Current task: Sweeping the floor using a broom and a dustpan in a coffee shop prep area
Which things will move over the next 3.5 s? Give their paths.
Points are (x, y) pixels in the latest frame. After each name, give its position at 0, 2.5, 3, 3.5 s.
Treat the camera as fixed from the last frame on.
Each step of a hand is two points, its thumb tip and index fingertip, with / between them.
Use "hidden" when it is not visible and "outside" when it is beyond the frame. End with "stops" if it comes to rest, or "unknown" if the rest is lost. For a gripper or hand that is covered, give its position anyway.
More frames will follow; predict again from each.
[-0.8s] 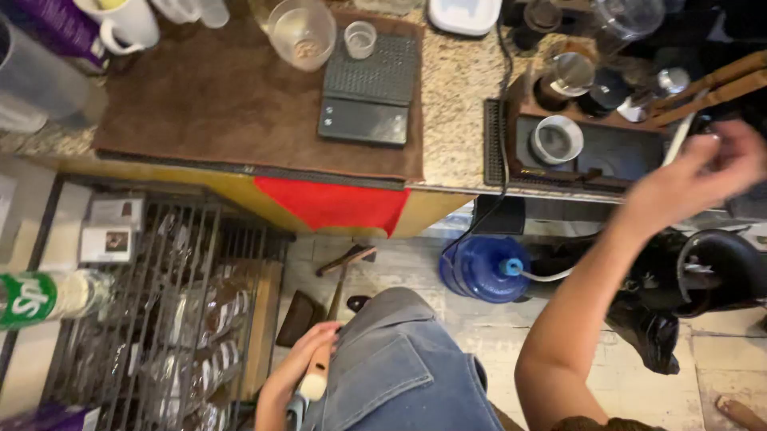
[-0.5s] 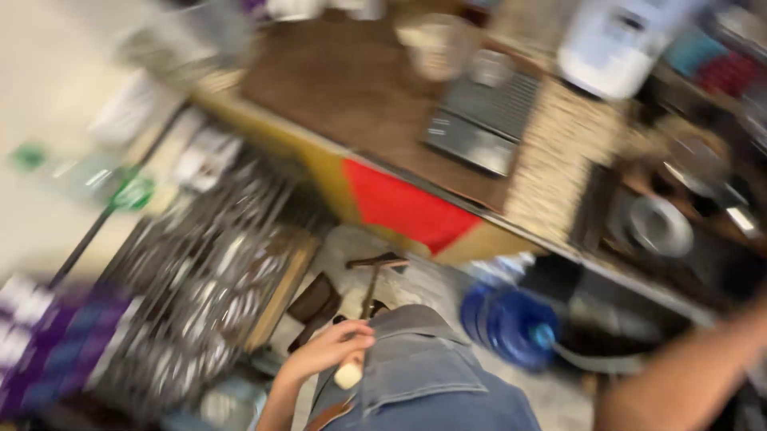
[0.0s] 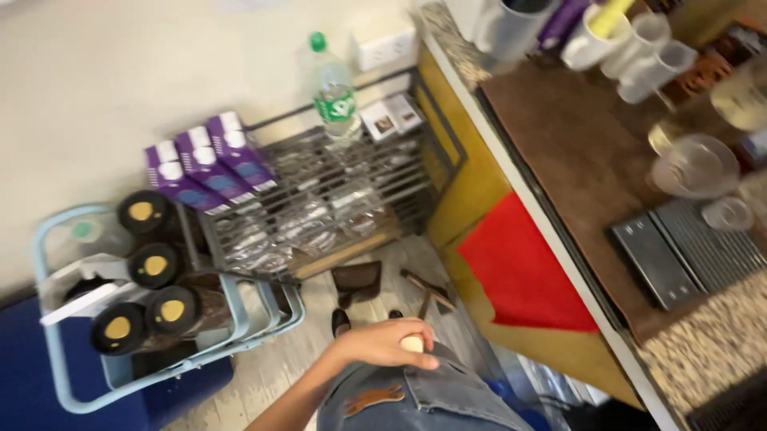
long-handled broom with peach grip: (423, 309) hidden hidden (363, 325)
wooden-handled bristle brush: hidden outside (192, 58) (289, 94)
right hand: outside/(765, 221) (316, 46)/(306, 31) (219, 52)/(211, 47) (295, 98)/(275, 86)

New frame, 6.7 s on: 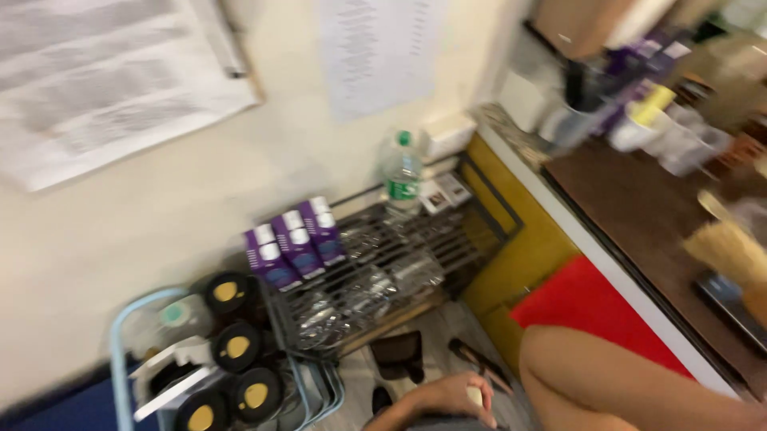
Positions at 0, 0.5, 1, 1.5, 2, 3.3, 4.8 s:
long-handled broom with peach grip: (478, 370) (551, 386) (588, 382) (620, 408) (611, 404) outside outside
brown long-handled dustpan: (399, 357) (399, 357) (399, 357) (399, 357) (399, 357) (399, 357) (374, 405)
left hand: (493, 423)/(486, 411) (573, 428)/(564, 410) (569, 388)/(563, 385) (605, 416)/(591, 414) (605, 423)/(587, 419) (420, 384)/(393, 394) outside

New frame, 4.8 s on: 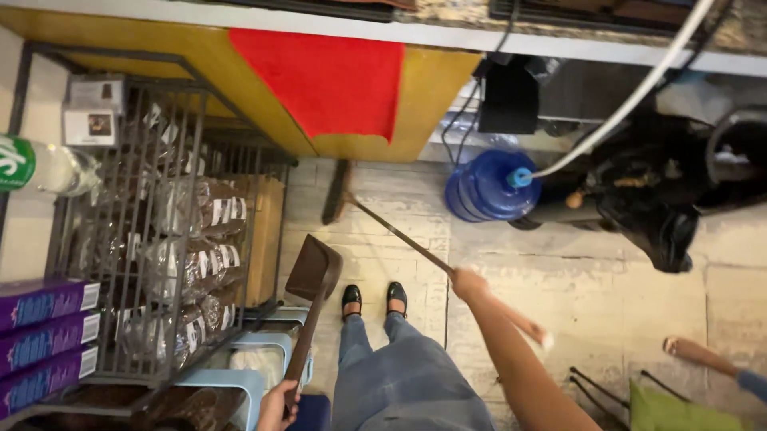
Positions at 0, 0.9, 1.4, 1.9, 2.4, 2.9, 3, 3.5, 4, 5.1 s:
long-handled broom with peach grip: (422, 250) (450, 280) (462, 324) (380, 304) (449, 296) (493, 352) (492, 350) (434, 311) (434, 308) (589, 343)
brown long-handled dustpan: (316, 293) (301, 335) (305, 340) (348, 305) (360, 330) (365, 334) (362, 333) (345, 356) (374, 388) outside
left hand: (297, 378)/(297, 388) (296, 386)/(297, 392) (304, 402)/(303, 399) (310, 395)/(311, 388) (299, 387)/(298, 381) (302, 371)/(300, 377) (305, 368)/(304, 374) (326, 366)/(328, 376) (367, 376)/(367, 380) outside
right hand: (450, 271)/(455, 278) (467, 319)/(468, 337) (517, 398)/(518, 397) (406, 318)/(412, 323) (485, 322)/(490, 324) outside outside (459, 341)/(468, 347) (451, 327)/(452, 336) (684, 396)/(680, 389)

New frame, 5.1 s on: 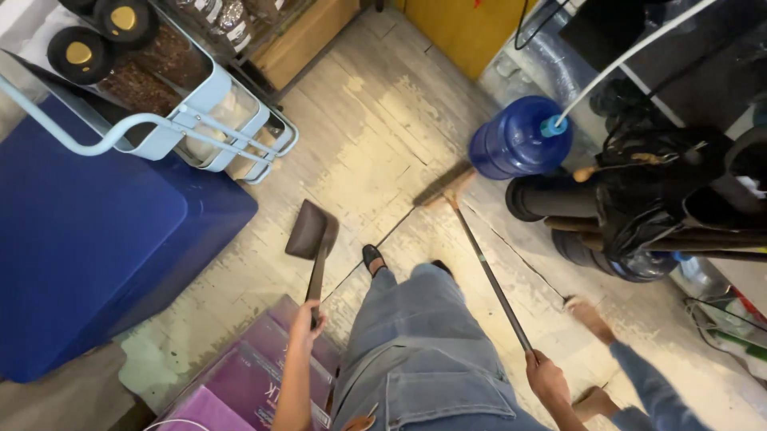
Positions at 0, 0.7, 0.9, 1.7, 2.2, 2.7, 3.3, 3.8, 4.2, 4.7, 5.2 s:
long-handled broom with peach grip: (491, 278) (537, 255) (567, 269) (615, 309) (611, 278) (646, 287) (719, 362) (694, 349) (721, 341) (641, 278) (690, 329)
brown long-handled dustpan: (316, 249) (394, 287) (417, 300) (465, 341) (482, 348) (518, 382) (549, 379) (559, 400) (557, 414) outside outside
left hand: (319, 301)/(318, 306) (421, 346)/(422, 352) (447, 361)/(449, 366) (505, 406)/(506, 410) (535, 412)/(534, 418) (587, 430)/outside outside outside outside outside outside
right hand: (529, 353)/(530, 353) (585, 286)/(587, 294) (635, 308)/(636, 308) (678, 346)/(673, 346) (638, 298)/(632, 289) (688, 297)/(675, 293) outside (722, 367)/(725, 377) outside (699, 286)/(675, 269) (762, 335)/(740, 327)

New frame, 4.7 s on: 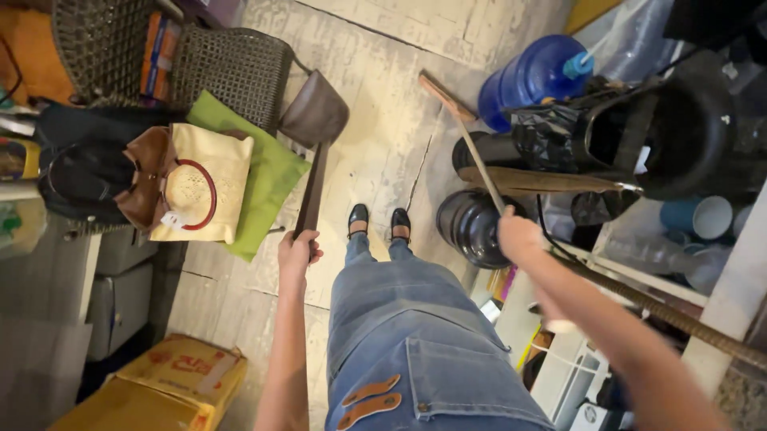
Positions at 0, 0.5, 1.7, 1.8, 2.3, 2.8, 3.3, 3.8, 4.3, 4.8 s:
long-handled broom with peach grip: (489, 186) (472, 228) (337, 128) (341, 130) (424, 198) (346, 233) (327, 219) (414, 280) (392, 240) (371, 298)
brown long-handled dustpan: (320, 141) (342, 130) (379, 74) (380, 75) (383, 69) (367, 119) (370, 155) (393, 133) (289, 208) (280, 278)
left hand: (316, 233)/(312, 235) (349, 231)/(344, 233) (392, 207)/(384, 198) (395, 211)/(383, 199) (410, 224)/(396, 210) (372, 276)/(367, 252) (368, 266)/(366, 252) (357, 286)/(356, 278) (228, 366)/(227, 358) (193, 430)/(199, 404)
right hand: (510, 227)/(512, 208) (503, 273)/(496, 264) (374, 158)/(376, 154) (405, 174)/(402, 164) (495, 256)/(503, 261) (422, 272)/(421, 272) (352, 230)/(354, 225) (463, 330)/(464, 324) (410, 305)/(413, 298) (373, 346)/(379, 333)

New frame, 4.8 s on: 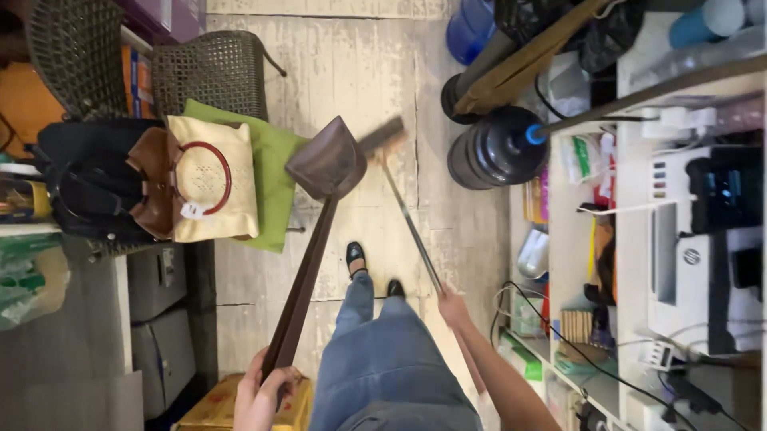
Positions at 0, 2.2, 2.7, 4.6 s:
long-handled broom with peach grip: (419, 245) (447, 365) (485, 333) (450, 355)
brown long-handled dustpan: (328, 196) (311, 350) (316, 349) (295, 368)
left hand: (290, 371)/(287, 350) outside outside outside
right hand: (439, 290)/(440, 279) (454, 417)/(449, 412) (484, 371)/(476, 380) (444, 409)/(451, 393)

